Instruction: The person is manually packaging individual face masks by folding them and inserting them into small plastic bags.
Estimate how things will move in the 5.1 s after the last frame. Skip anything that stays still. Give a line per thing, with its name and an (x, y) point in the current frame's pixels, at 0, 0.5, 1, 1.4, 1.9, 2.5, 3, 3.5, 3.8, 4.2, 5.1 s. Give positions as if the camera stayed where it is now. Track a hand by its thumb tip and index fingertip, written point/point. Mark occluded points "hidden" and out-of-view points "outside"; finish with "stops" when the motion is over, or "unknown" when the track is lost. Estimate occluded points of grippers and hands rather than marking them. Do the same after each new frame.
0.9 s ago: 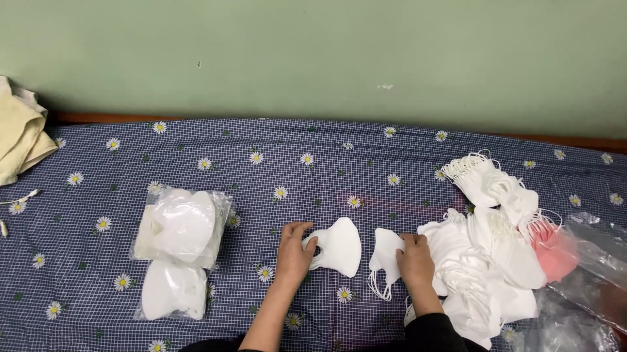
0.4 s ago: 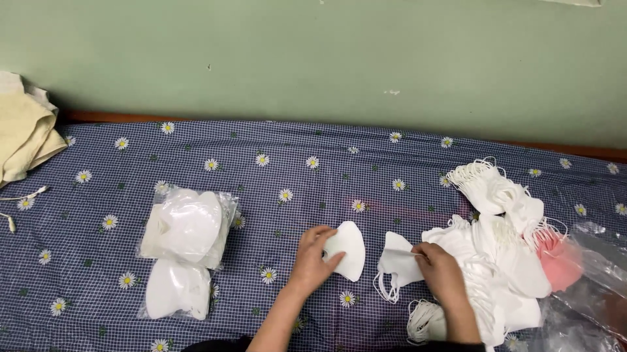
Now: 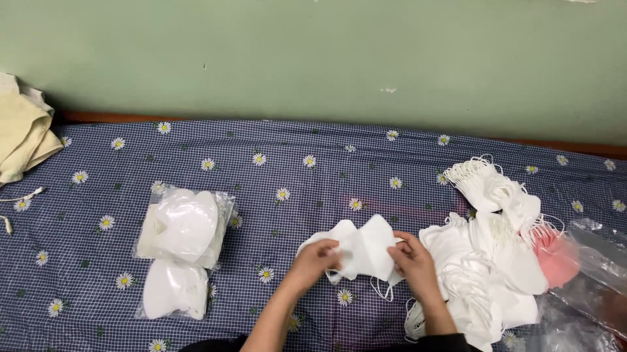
stack of white folded face masks: (338, 241) (338, 241) (338, 241) (338, 241) (338, 241) (338, 241) (338, 241) (338, 241) (338, 241) (344, 241) (327, 312)
white face mask with ear loops: (372, 249) (340, 249) (339, 250) (341, 244) (341, 244) (341, 244) (341, 244) hidden hidden hidden hidden
white face mask with ear loops: (399, 252) (399, 252) (399, 252) (391, 257) (390, 262) (373, 267) (349, 268) (340, 250) (340, 250) hidden hidden
left hand: (340, 255)/(338, 242) (309, 252)/(308, 241) (302, 252)/(302, 242) (309, 259)/(301, 233) (322, 245)/(309, 219) (343, 266)/(344, 261) (343, 274)/(340, 253) (307, 252)/(306, 241) (311, 258)/(305, 234) (339, 249)/(324, 224) (332, 288)/(325, 269)
right hand: (391, 251)/(390, 234) (355, 255)/(353, 237) (355, 255)/(351, 241) (391, 246)/(389, 229) (400, 259)/(406, 237) (392, 260)/(387, 249) (369, 258)/(363, 250) (360, 250)/(361, 233) (360, 248)/(368, 230) (347, 259)/(366, 235) (342, 296)/(350, 259)

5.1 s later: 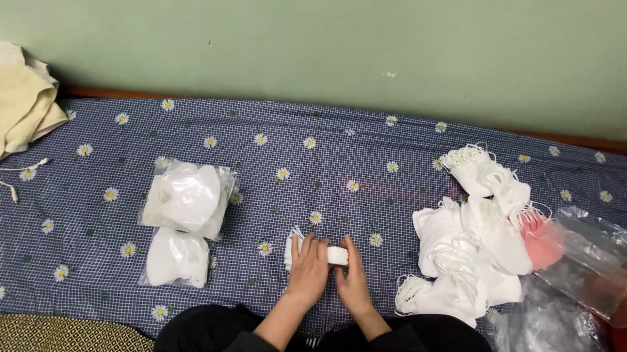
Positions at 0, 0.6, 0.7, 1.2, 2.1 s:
left hand: (329, 262)/(323, 243) (322, 271)/(324, 247) (322, 275)/(324, 249) (324, 267)/(326, 254) (324, 266)/(328, 250)
right hand: (338, 270)/(347, 236) (337, 277)/(365, 247) (333, 279)/(352, 246) (350, 269)/(365, 241) (369, 259)/(365, 240)

